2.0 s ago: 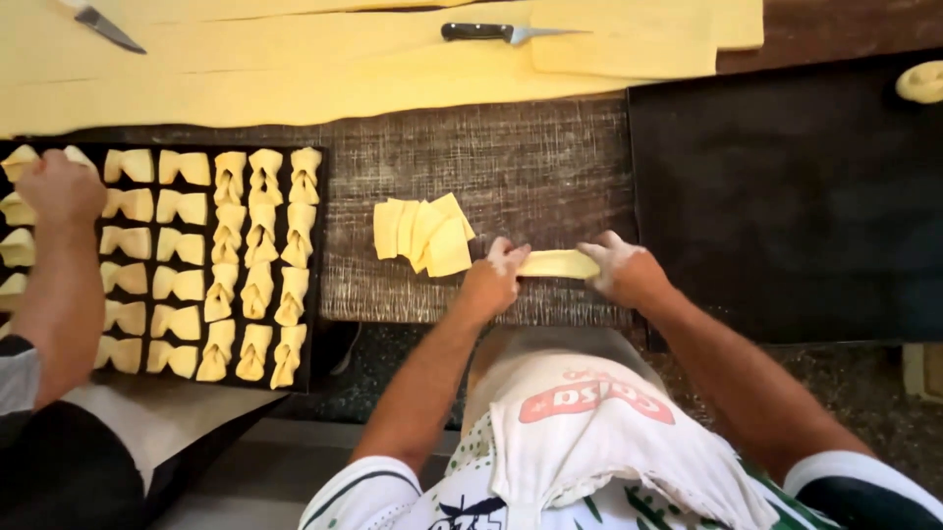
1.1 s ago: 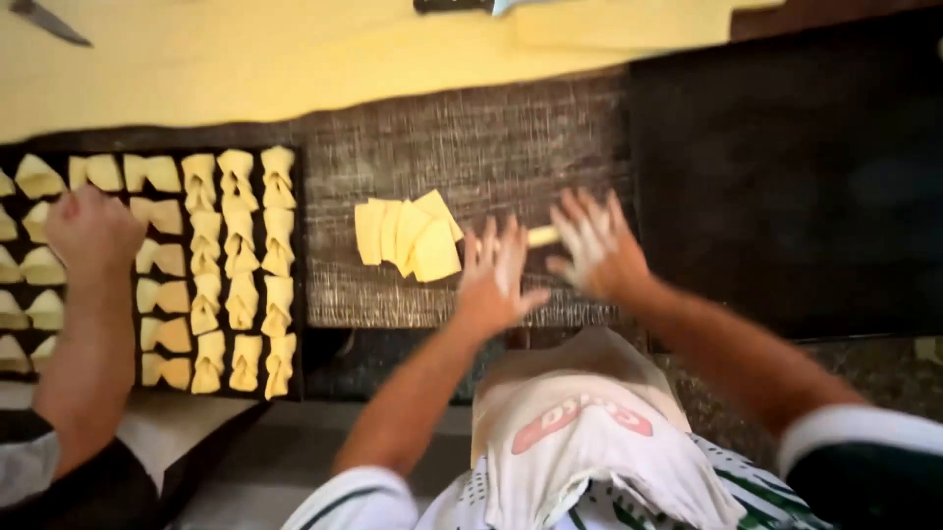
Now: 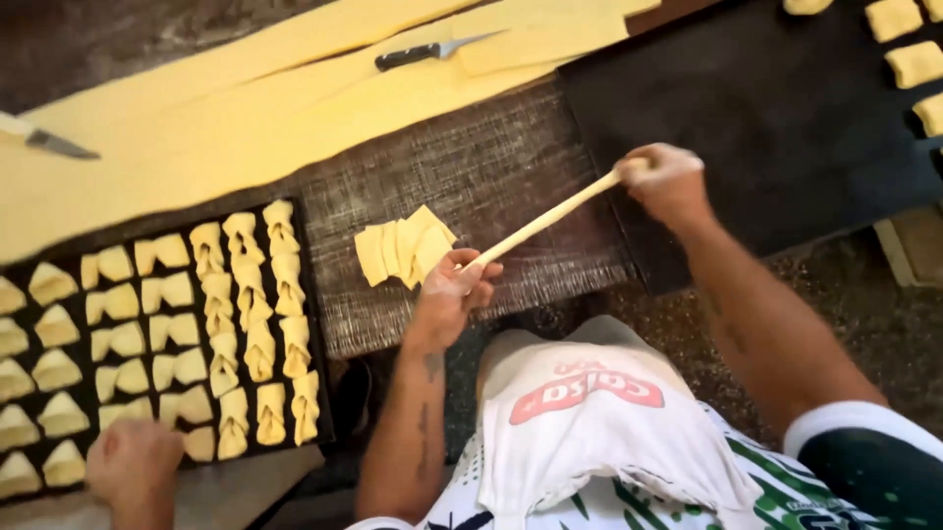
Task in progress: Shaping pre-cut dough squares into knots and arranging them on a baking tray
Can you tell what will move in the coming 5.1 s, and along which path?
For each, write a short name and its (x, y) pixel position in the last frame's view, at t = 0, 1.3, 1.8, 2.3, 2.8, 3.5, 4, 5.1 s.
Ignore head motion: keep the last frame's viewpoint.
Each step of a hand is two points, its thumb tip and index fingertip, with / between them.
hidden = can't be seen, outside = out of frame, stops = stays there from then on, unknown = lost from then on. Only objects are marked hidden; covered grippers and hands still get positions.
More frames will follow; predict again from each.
dough piece shaped into a knot: (548, 218) (740, 142) (826, 48) (831, 50) stops
dough piece shaped into a knot: hidden hidden hidden (400, 248) (394, 257) (552, 273) (553, 257) (560, 251)
left hand: (484, 268)/(479, 254) (761, 126)/(740, 111) (708, 191)/(689, 182) (429, 250)/(420, 239) (402, 261)/(395, 258) (513, 300)/(509, 287) (509, 276)/(508, 272) (534, 276)/(521, 270)
right hand: (617, 177)/(626, 168) (782, 136)/(762, 136) (854, 29)/(847, 17) (797, 103)/(807, 86) (592, 281)/(589, 269) (591, 249)/(583, 236) (595, 246)/(596, 239) (598, 245)/(592, 228)

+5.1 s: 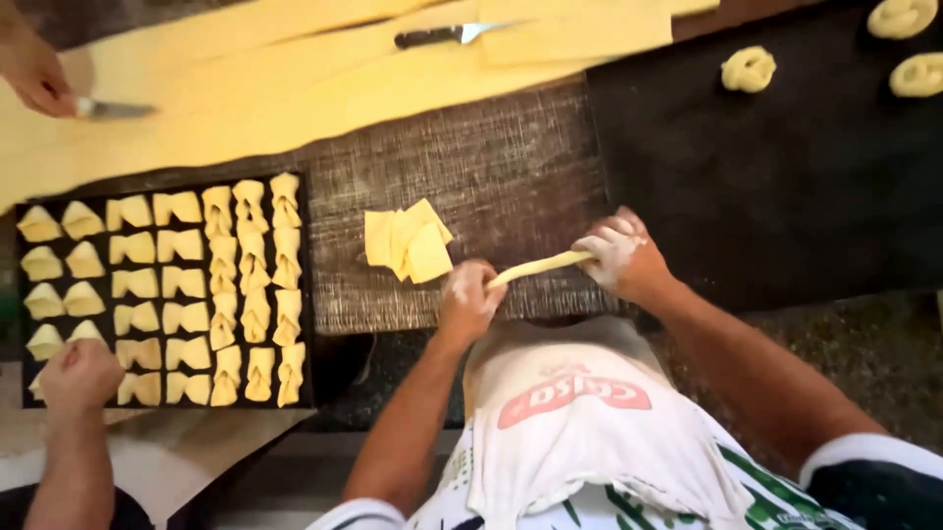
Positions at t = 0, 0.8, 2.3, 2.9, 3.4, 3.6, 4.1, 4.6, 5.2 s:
dough piece shaped into a knot: (539, 265) (573, 255) hidden outside stops
lumpy dough knot: (747, 69) (747, 69) (747, 69) (901, 202) outside hidden hidden hidden hidden
dough piece shaped into a knot: hidden hidden hidden hidden hidden hidden (364, 224) (501, 274) (531, 257)
left hand: (507, 287)/(496, 278) (559, 247)/(547, 228) (641, 261)/(620, 248) (507, 270)/(498, 261) (558, 294)/(551, 286) (540, 308)/(530, 304) (359, 235)/(357, 232) (486, 283)/(486, 257) (491, 270)/(494, 253)
right hand: (578, 266)/(575, 248) (574, 287)/(570, 257) (890, 140)/(937, 88) (912, 203)/(918, 185) (934, 203)/outside (927, 195)/(935, 168) (661, 270)/(678, 243) (518, 272)/(516, 247) (572, 259)/(562, 244)

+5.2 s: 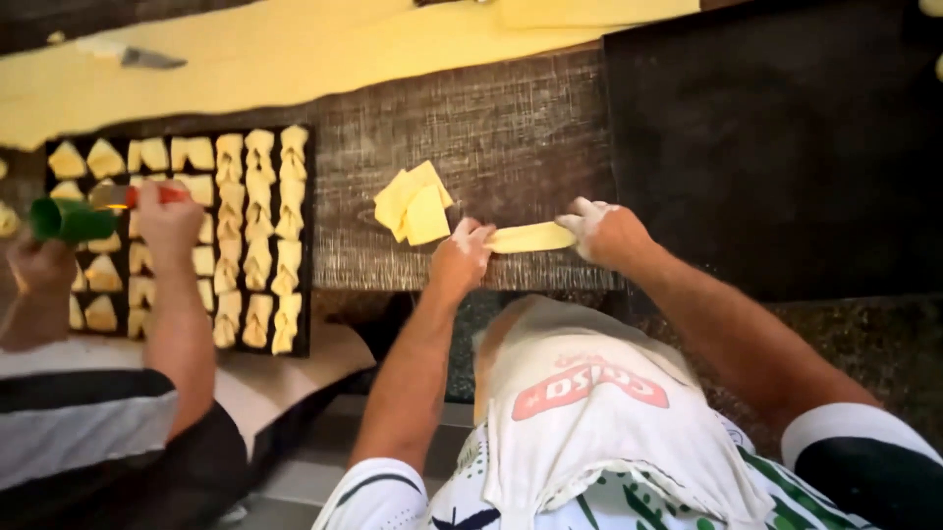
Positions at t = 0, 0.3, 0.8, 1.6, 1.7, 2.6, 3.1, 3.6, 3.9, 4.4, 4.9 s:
dough piece shaped into a knot: (530, 237) (524, 200) (512, 170) (610, 231) (609, 259) (884, 262) outside hidden hidden hidden hidden
dough piece shaped into a knot: hidden hidden hidden hidden hidden hidden hidden (416, 186) (388, 193) (498, 244) (527, 221)
left hand: (489, 247)/(495, 230) (534, 263)/(527, 228) (531, 204)/(501, 136) (514, 280)/(509, 260) (560, 266)/(552, 253) (829, 252)/(829, 218) (746, 284)/(732, 263) (412, 196)/(405, 172) (396, 202)/(378, 191) (471, 253)/(473, 238) (436, 245)/(440, 232)
right hand: (571, 243)/(563, 226) (520, 266)/(523, 219) (507, 175)/(534, 117) (709, 173)/(720, 166) (647, 247)/(655, 235) (892, 269)/(879, 251) outside (839, 240)/(862, 208) (517, 272)/(523, 243) (517, 232)/(525, 213) (617, 198)/(624, 186)

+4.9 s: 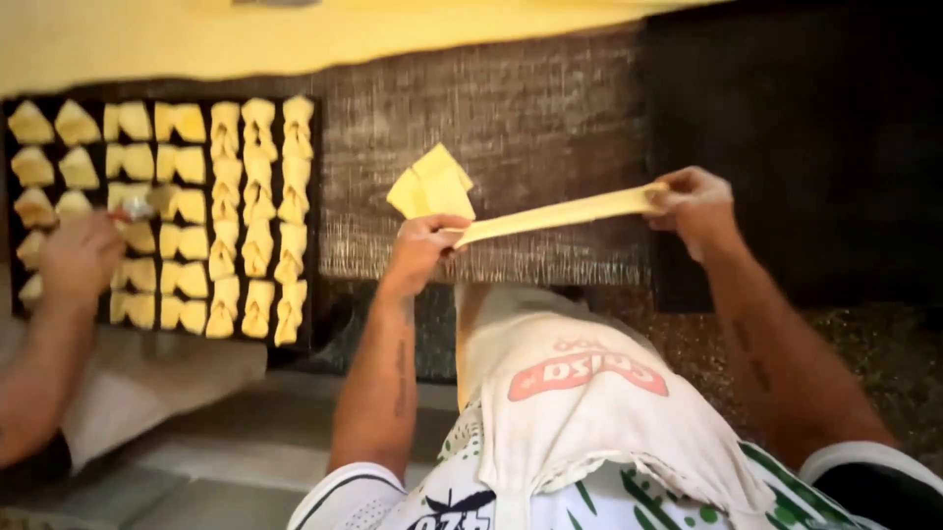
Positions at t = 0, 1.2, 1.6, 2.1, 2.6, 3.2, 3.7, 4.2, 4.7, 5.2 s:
dough piece shaped into a knot: (557, 215) (561, 209) (595, 198) (656, 257) (710, 263) (889, 32) (906, 20) (908, 8) stops
dough piece shaped into a knot: hidden hidden hidden hidden hidden hidden hidden (429, 187) (606, 278) (572, 257)
left hand: (462, 237)/(465, 223) (537, 244)/(529, 194) (520, 233)/(512, 222) (641, 243)/(650, 228) (699, 275)/(702, 197) (703, 225)/(651, 195) (595, 299)/(567, 274) (443, 180)/(440, 172) (553, 254)/(541, 214) (542, 246)/(519, 208)
right hand: (652, 195)/(658, 182) (589, 224)/(597, 176) (691, 165)/(693, 162) (676, 276)/(680, 253) (714, 290)/(730, 263) outside (939, 27)/outside (628, 287)/(625, 262) (615, 278)/(620, 265) (580, 267)/(573, 238)

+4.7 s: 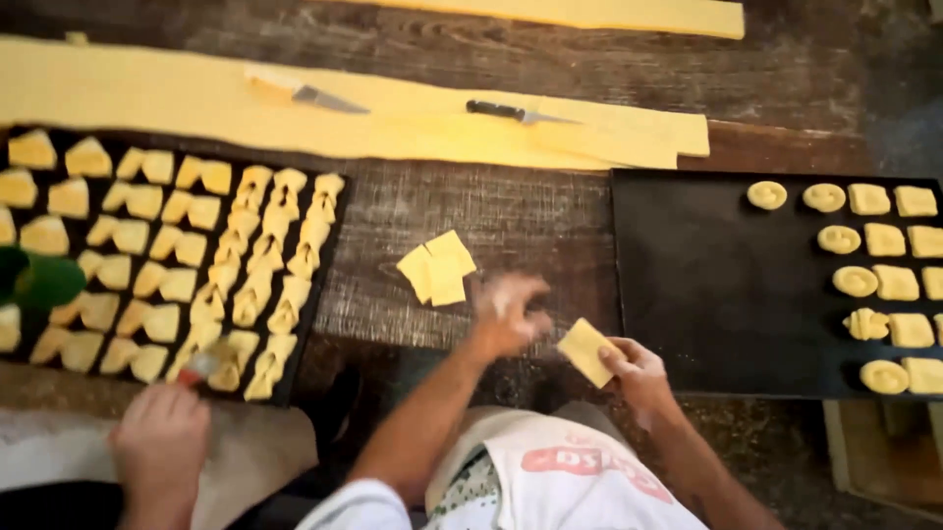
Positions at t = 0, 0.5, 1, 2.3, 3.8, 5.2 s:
dough piece shaped into a knot: (588, 352) (562, 327) (538, 302) (542, 299) (779, 288) hidden
dough piece shaped into a knot: hidden hidden hidden hidden (542, 263) (508, 254)
left hand: (553, 319)/(545, 284) (542, 314)/(518, 284) (496, 309)/(507, 298) (493, 313)/(493, 286) (752, 304)/(724, 279) (458, 300)/(451, 284)
right hand: (597, 351)/(599, 343) (574, 333)/(565, 311) (570, 296)/(569, 280) (587, 300)/(596, 275) (809, 292)/(806, 279) (701, 249)/(705, 229)

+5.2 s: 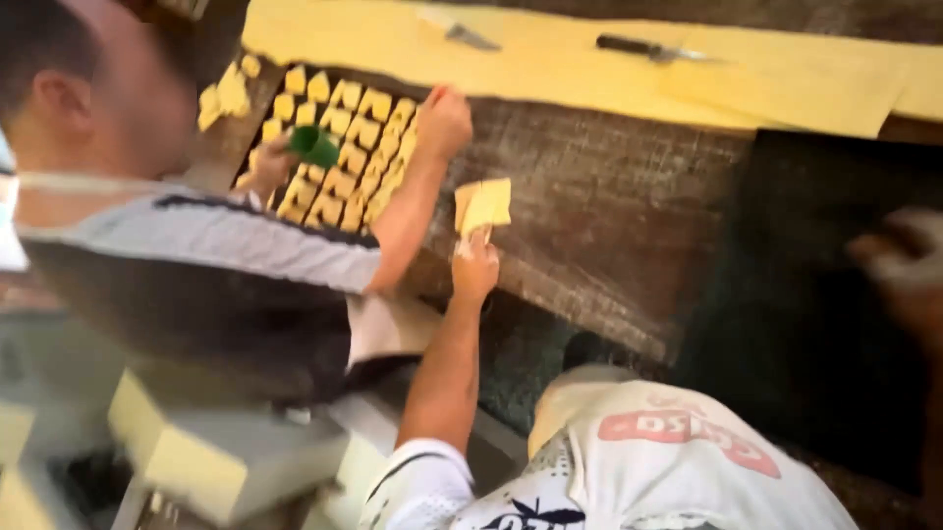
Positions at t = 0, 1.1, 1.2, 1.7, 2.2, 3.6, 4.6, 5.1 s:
dough piece shaped into a knot: (477, 215) (538, 286) (540, 282) (545, 261) (562, 180) (674, 388) outside hidden
left hand: (496, 250)/(493, 234) (507, 292)/(514, 279) (511, 276)/(519, 262) (544, 272)/(539, 262) (582, 275)/(578, 203) (684, 352)/(692, 349) (800, 371)/(788, 335) (504, 253)/(502, 242)
right hand: (810, 262)/(837, 238) (632, 288)/(636, 276) (638, 278)/(635, 267) (617, 296)/(626, 278) (564, 223)/(607, 187) (696, 389)/(717, 369) outside (856, 371)/(850, 362)

